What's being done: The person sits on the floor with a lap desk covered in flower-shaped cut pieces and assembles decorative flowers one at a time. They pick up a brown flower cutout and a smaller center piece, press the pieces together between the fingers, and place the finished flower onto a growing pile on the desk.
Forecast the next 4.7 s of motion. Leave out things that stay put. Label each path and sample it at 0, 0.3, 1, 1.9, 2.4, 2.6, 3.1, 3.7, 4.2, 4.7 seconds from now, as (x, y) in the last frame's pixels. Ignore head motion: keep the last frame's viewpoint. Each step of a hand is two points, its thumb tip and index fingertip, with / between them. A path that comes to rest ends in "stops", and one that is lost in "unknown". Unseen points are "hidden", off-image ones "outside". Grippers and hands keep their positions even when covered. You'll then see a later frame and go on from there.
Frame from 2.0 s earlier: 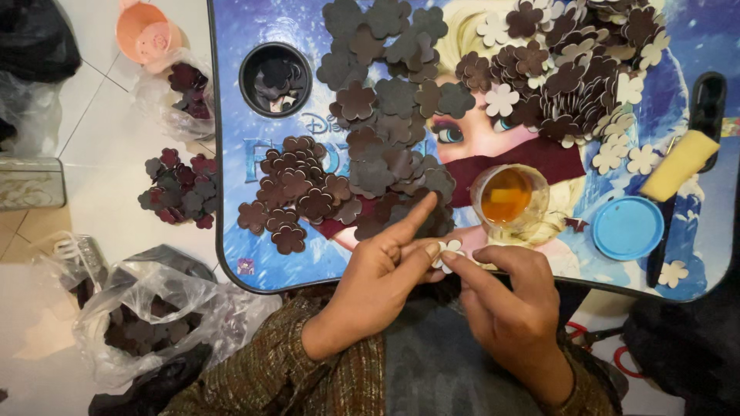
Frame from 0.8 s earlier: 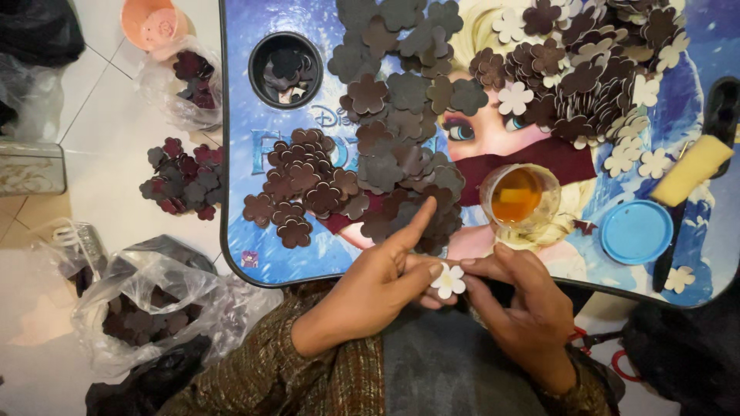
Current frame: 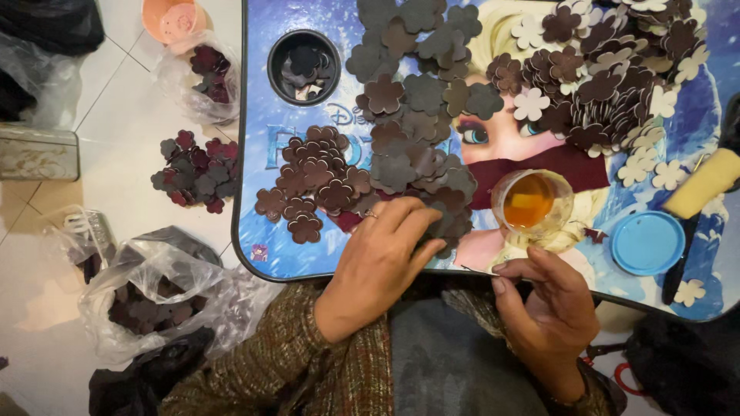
small brown flower piece with white back: (476, 272) (478, 271) (488, 273) (508, 269) (503, 274) (491, 282) (480, 283) (466, 271) (465, 269) (456, 261)
brown flower cutout: hidden hidden (456, 257) (427, 235) hidden hidden hidden hidden hidden hidden
brown flower cutout: hidden hidden hidden hidden (455, 202) (457, 227) (459, 257) (462, 269) (463, 270) (454, 262)
left hand: (438, 246)/(435, 213) (430, 228)/(430, 210) (435, 241)/(457, 231) (412, 234)/(416, 213) (441, 203)/(446, 185) (436, 228)/(443, 217) (441, 254)/(459, 231) (446, 263)/(469, 235) (447, 263)/(460, 227) (449, 266)/(448, 215)
right hand: (498, 283)/(539, 246) (498, 283)/(540, 243) (511, 279)/(542, 222) (530, 272)/(565, 210) (523, 281)/(561, 217) (512, 283)/(550, 217) (504, 283)/(534, 211) (489, 272)/(514, 205) (483, 269)/(508, 203) (497, 267)/(530, 206)

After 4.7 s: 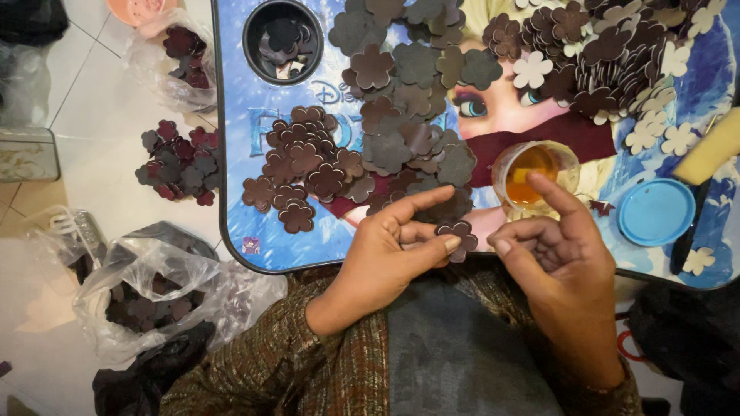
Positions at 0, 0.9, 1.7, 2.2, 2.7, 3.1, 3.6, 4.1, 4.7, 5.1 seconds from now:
small brown flower piece with white back: (459, 239) (465, 247) (463, 245) (458, 240) (449, 234) (406, 238) (337, 201) stops
brown flower cutout: (457, 240) (464, 249) (462, 247) (457, 241) (449, 236) (406, 241) (337, 203) stops
left hand: (452, 244)/(448, 191) (457, 251)/(456, 195) (452, 252)/(449, 194) (445, 248)/(438, 189) (420, 257)/(417, 199) (357, 265)/(343, 191) (248, 234)/(231, 208) (291, 236)/(280, 193) (302, 239)/(293, 199) (309, 240)/(303, 204)
right hand: (502, 243)/(534, 177) (479, 256)/(509, 181) (478, 254)/(508, 182) (520, 239)/(548, 181) (449, 250)/(478, 178) (389, 258)/(409, 177) (336, 225)/(343, 171) (315, 261)/(301, 214) (319, 261)/(311, 222) (397, 275)/(422, 260)

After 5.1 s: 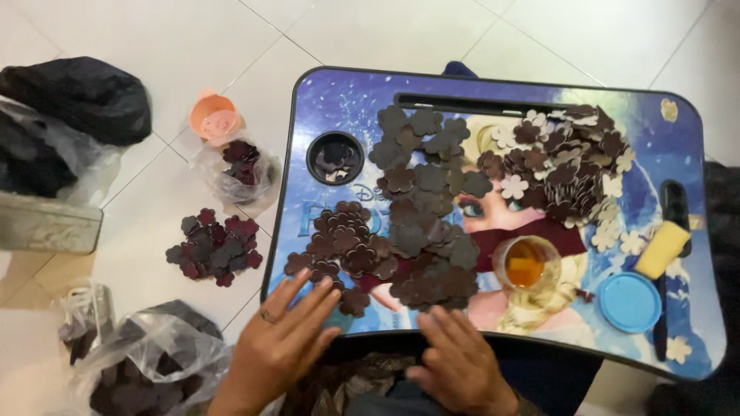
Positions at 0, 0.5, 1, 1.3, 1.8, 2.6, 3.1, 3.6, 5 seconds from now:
bunch of dark flower cutouts: (422, 131) (441, 129) (424, 152) (421, 183) (428, 227) hidden hidden hidden hidden
left hand: (335, 324)/(335, 291) (460, 158)/(464, 120) (436, 165)/(439, 146) (421, 203)/(424, 176) (440, 249)/(433, 220) (440, 280)/(441, 264) (416, 281)/(411, 256) (449, 275)/(451, 250) (465, 317)/(476, 303)
right hand: (408, 366)/(431, 350) (513, 336)/(566, 296) (505, 341)/(571, 297) (510, 345)/(572, 302) (508, 341)/(599, 325) (500, 274)/(541, 217) (603, 257)/(700, 207) (616, 236)/(665, 159) (508, 287)/(536, 258)

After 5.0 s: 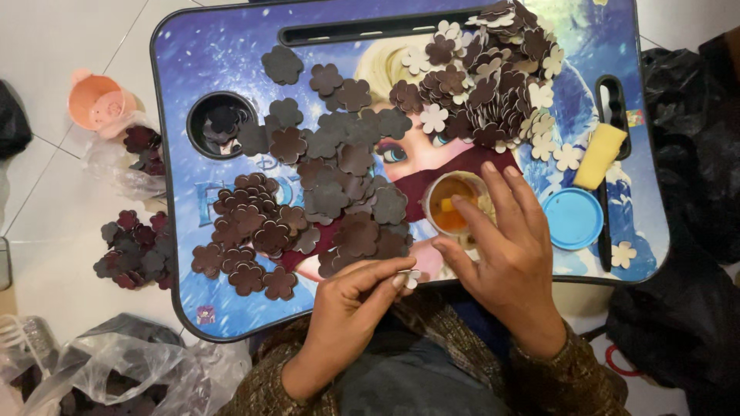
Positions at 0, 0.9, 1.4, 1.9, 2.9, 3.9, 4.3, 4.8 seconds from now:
small brown flower piece with white back: (408, 277) (409, 274) (418, 294) (418, 295) (428, 300) (428, 315) (446, 323) (426, 342)
brown flower cutout: hidden hidden hidden hidden (357, 235) (351, 273) (418, 321) (421, 343)
left hand: (398, 280)/(409, 262) (396, 277)/(400, 246) (402, 296)/(404, 253) (400, 297)/(402, 253) (362, 256)/(351, 228) (363, 286)/(352, 273) (396, 310)/(419, 291) (396, 316)/(423, 296)
right hand: (438, 239)/(462, 201) (442, 287)/(463, 261) (443, 315)/(426, 294) (439, 319)/(422, 303) (444, 308)/(468, 283) (448, 322)/(473, 277) (465, 323)/(473, 269) (443, 342)/(441, 271)

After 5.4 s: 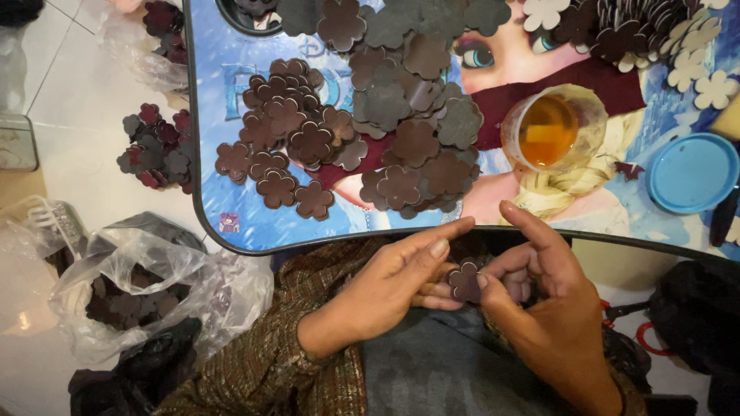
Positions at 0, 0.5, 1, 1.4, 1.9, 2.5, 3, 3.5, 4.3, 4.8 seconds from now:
small brown flower piece with white back: (467, 281) (459, 273) (463, 270) (469, 266) (468, 270) (469, 266) (465, 266) (409, 229) hidden hidden
brown flower cutout: (466, 283) (459, 277) (463, 274) (469, 269) (468, 274) (469, 269) (464, 268) (407, 231) hidden hidden
left hand: (436, 244)/(467, 227) (458, 286)/(461, 212) (459, 283)/(451, 202) (460, 279)/(439, 186) (452, 276)/(447, 211) (460, 290)/(437, 188) (452, 274)/(442, 194) (400, 244)/(398, 191) (287, 166)/(235, 110) (474, 244)/(473, 176)
right hand: (483, 286)/(510, 209) (477, 285)/(512, 208) (482, 282)/(515, 204) (487, 274)/(514, 202) (480, 284)/(502, 209) (483, 275)/(511, 204) (474, 282)/(521, 202) (562, 224)/(607, 180) (727, 95)/outside (513, 250)/(547, 163)

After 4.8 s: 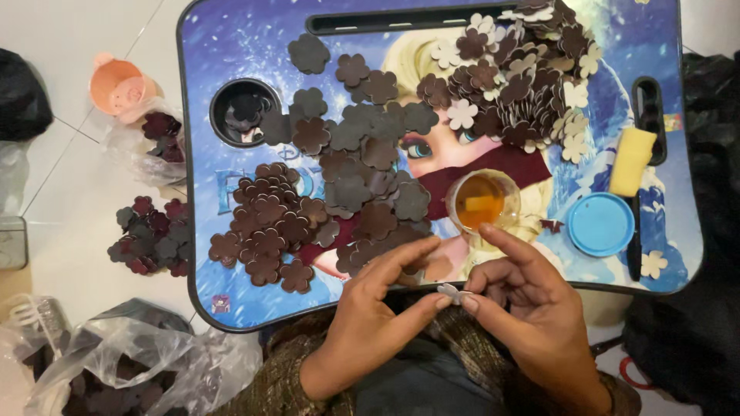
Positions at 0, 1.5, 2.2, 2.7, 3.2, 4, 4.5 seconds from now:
small brown flower piece with white back: (451, 294) (422, 276) (434, 297) (439, 306) (446, 323) (455, 303) (465, 318)
brown flower cutout: hidden hidden hidden hidden hidden (376, 227) (415, 279)
left hand: (435, 302)/(426, 246) (410, 277)/(408, 238) (417, 296)/(419, 249) (419, 300)/(421, 250) (430, 315)/(440, 273) (374, 225)/(367, 211) (398, 282)/(391, 244)
right hand: (470, 303)/(485, 228) (472, 318)/(476, 289) (458, 316)/(439, 299) (486, 317)/(493, 293) (464, 320)/(497, 293) (474, 315)/(496, 273) (484, 322)/(511, 267)

